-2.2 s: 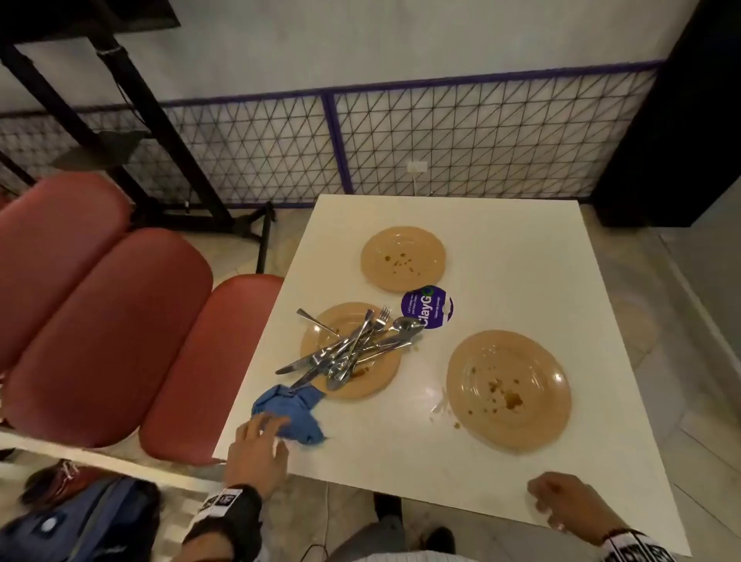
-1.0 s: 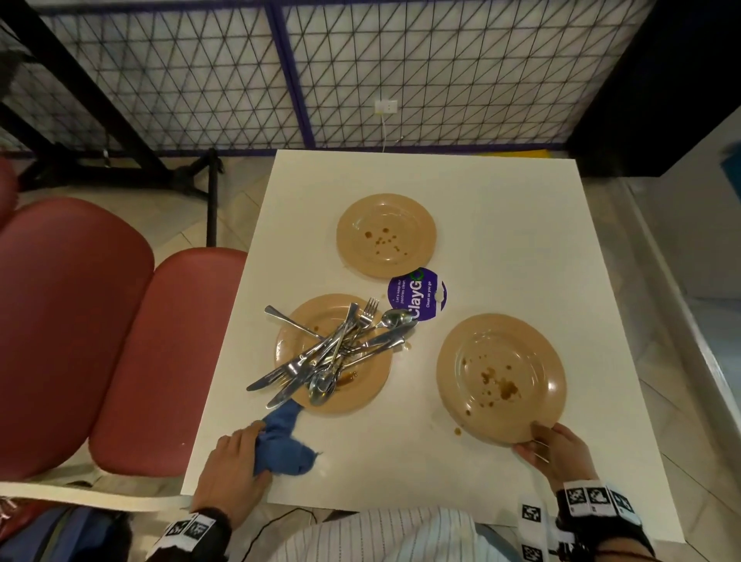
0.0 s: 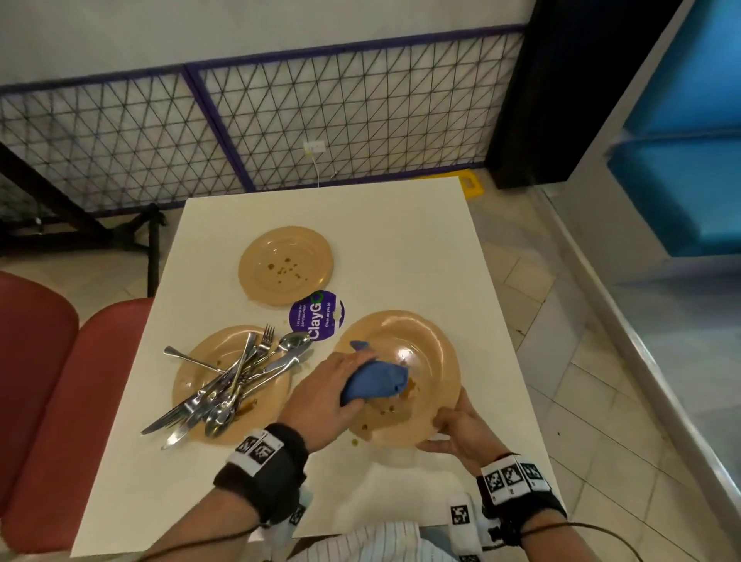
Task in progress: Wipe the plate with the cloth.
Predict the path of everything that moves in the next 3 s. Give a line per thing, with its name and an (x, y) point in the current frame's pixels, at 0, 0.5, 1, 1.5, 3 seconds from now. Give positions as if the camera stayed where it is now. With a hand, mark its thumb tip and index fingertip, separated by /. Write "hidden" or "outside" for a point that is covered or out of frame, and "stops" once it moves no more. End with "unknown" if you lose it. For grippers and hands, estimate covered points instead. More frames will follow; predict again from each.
blue cloth: (375, 379) (422, 381) (414, 310) (380, 289) (427, 329)
tan plate: (396, 378) (407, 363) (380, 346) (375, 347) (402, 299)
left hand: (365, 397)/(374, 350) (401, 429)/(420, 386) (412, 350)/(415, 293) (365, 322)/(370, 268) (398, 365)/(433, 322)
right hand: (433, 423)/(433, 379) (456, 398)/(443, 362) (429, 375)/(415, 340) (425, 376)/(408, 339) (455, 334)/(443, 290)

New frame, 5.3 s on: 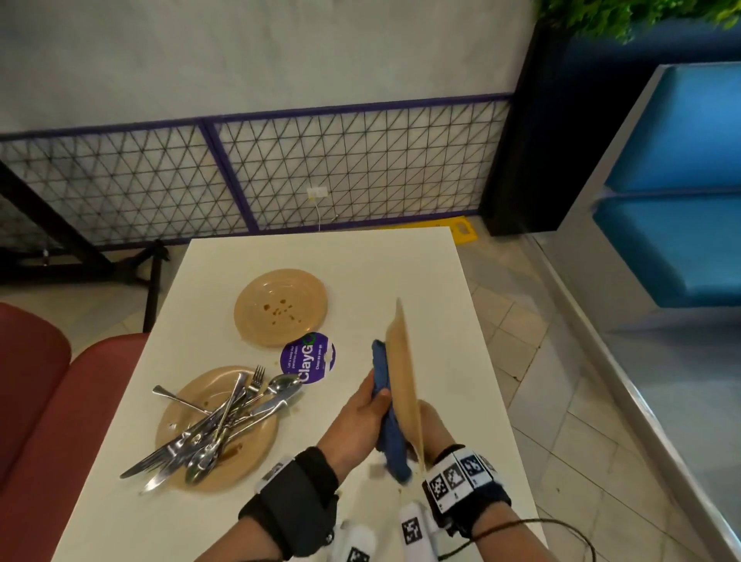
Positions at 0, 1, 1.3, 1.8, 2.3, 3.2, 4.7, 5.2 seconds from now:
blue cloth: (388, 417) (271, 413) (251, 377) (255, 286) (278, 310) (318, 278) (252, 265) hidden
tan plate: (404, 385) (401, 433) (402, 431) (396, 425) stops
tan plate: (280, 307) (280, 307) (280, 307) (280, 307) (271, 306) (283, 309) (330, 327) hidden
left hand: (387, 381)/(390, 356) (264, 396)/(264, 371) (242, 368)/(249, 349) (251, 291)/(256, 274) (282, 328)/(280, 303) (309, 301)/(306, 259) (247, 281)/(250, 243) unknown
right hand: (395, 395)/(389, 408) (444, 441)/(444, 445) (434, 406)/(452, 397) (324, 312)/(333, 309) (315, 315)/(313, 306) (334, 310)/(328, 290) (380, 333)/(371, 326) unknown

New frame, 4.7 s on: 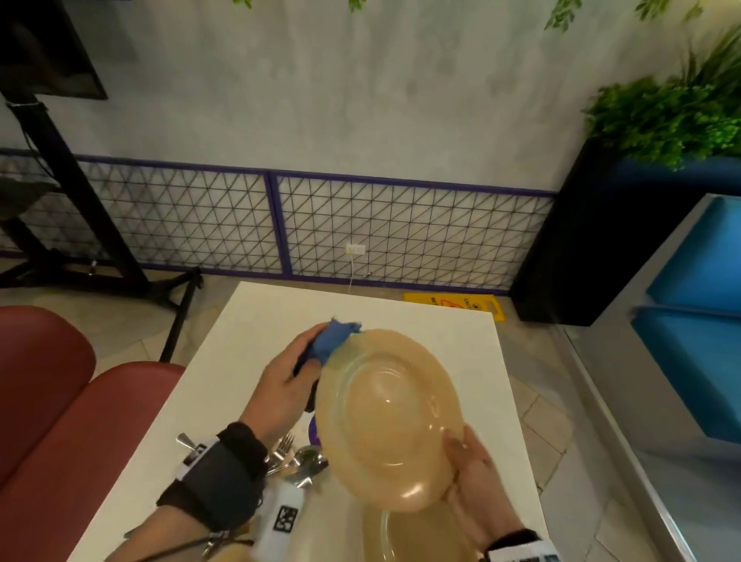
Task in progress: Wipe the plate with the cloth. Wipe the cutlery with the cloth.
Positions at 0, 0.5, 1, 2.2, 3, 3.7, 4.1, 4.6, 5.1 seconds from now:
blue cloth: (329, 343) hidden hidden hidden (180, 417) (157, 491) outside (88, 561) (93, 512)
tan plate: (389, 418) hidden hidden hidden (318, 369) stops

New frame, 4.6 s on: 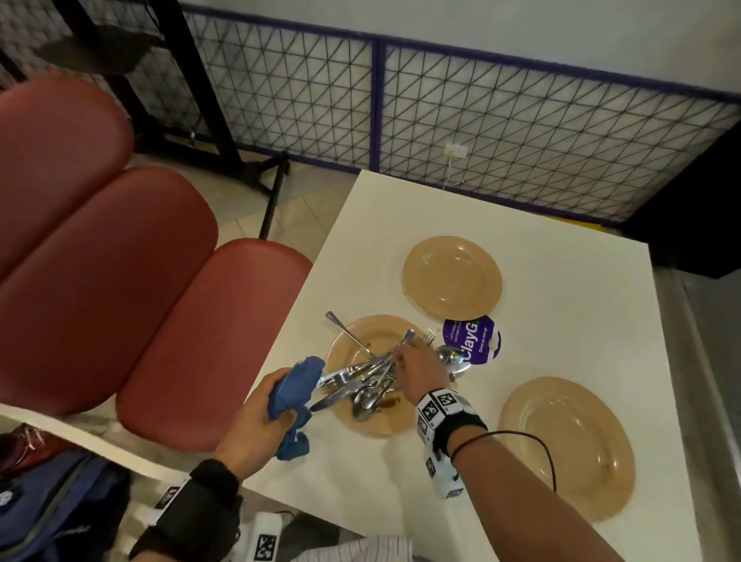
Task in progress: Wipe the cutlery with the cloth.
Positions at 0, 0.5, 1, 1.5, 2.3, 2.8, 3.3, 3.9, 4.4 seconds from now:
blue cloth: (294, 403) (284, 365) (291, 366) (302, 328) (436, 324) (436, 322) (443, 312) (472, 374) (459, 386)
metal spoon: (383, 375) (380, 380) (381, 375) (398, 342) (455, 375) (444, 374) (456, 362) (466, 380) (461, 387)
left hand: (294, 411)/(301, 378) (281, 373)/(289, 340) (289, 375)/(294, 340) (305, 320)/(308, 316) (439, 307)/(432, 283) (446, 326)/(425, 267) (445, 302)/(430, 267) (482, 373)/(493, 362) (488, 382)/(467, 388)
right hand: (399, 363)/(393, 358) (404, 357)/(392, 345) (412, 354)/(400, 355) (410, 375)/(409, 382) (462, 402)/(446, 407) (454, 411)/(443, 417) (463, 396)/(449, 403) (519, 341)/(506, 338) (504, 335)/(498, 360)

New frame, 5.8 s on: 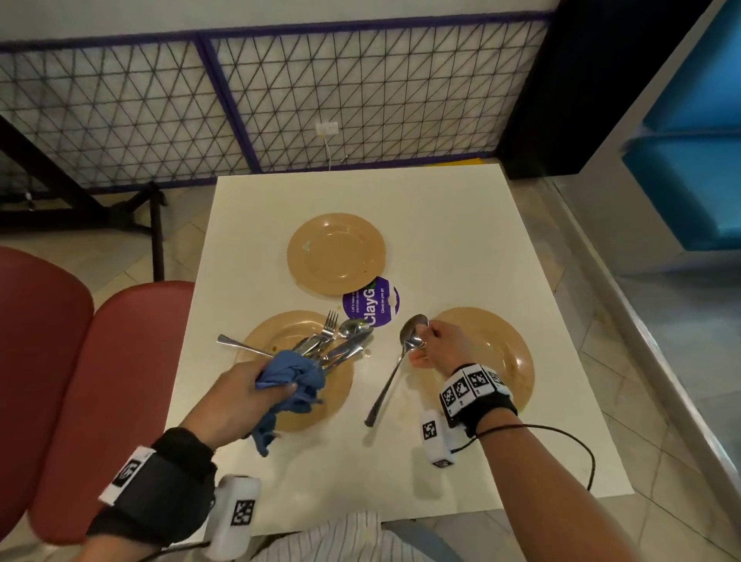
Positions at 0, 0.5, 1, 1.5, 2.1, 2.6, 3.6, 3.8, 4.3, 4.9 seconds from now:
blue cloth: (287, 388) (203, 375) (173, 363) (160, 389) (161, 399) (217, 317) (236, 275) (285, 311) (332, 331) (353, 367)
metal spoon: (396, 366) (380, 400) stops
metal table knife: hidden (284, 379) (284, 379) (281, 396) (265, 371) (245, 312) (328, 344) (320, 327) (332, 327) (375, 335)
left hand: (297, 381)/(298, 375) (202, 359)/(206, 336) (170, 350)/(174, 330) (159, 377)/(165, 357) (150, 394)/(161, 370) (205, 305)/(224, 290) (218, 250)/(234, 243) (276, 283)/(303, 280) (348, 310)/(348, 310) (373, 357)/(363, 366)
right hand: (420, 328)/(414, 334) (400, 364)/(392, 352) (313, 352)/(309, 351) (292, 380)/(282, 366) (283, 362)/(270, 352) (262, 330)/(249, 337) (337, 357)/(324, 361) (329, 341)/(316, 348) (357, 284)/(348, 291) (408, 293)/(396, 299)

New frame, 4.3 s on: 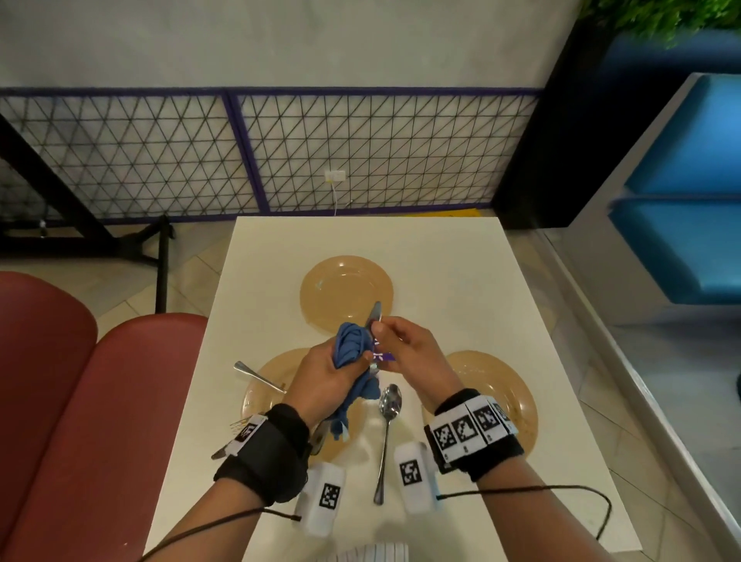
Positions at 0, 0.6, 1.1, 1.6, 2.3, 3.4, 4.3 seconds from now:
blue cloth: (352, 369) (371, 405) (284, 448) (240, 430) (199, 423) (172, 415) (295, 344)
metal table knife: (354, 365) (393, 374) (400, 413) (382, 447) (371, 459) stops
metal fork: (283, 405) (283, 405) (283, 405) (283, 405) (283, 405) (273, 373) (316, 372)
left hand: (369, 349)/(367, 350) (390, 396)/(381, 404) (303, 449)/(304, 440) (260, 421)/(256, 412) (217, 407)/(215, 404) (184, 393)/(187, 392) (315, 328)/(309, 326)
right hand: (378, 325)/(368, 331) (422, 335)/(410, 341) (434, 373)/(426, 380) (409, 406)/(406, 410) (341, 379)/(340, 377) (269, 372)/(266, 369) (320, 366)/(314, 371)

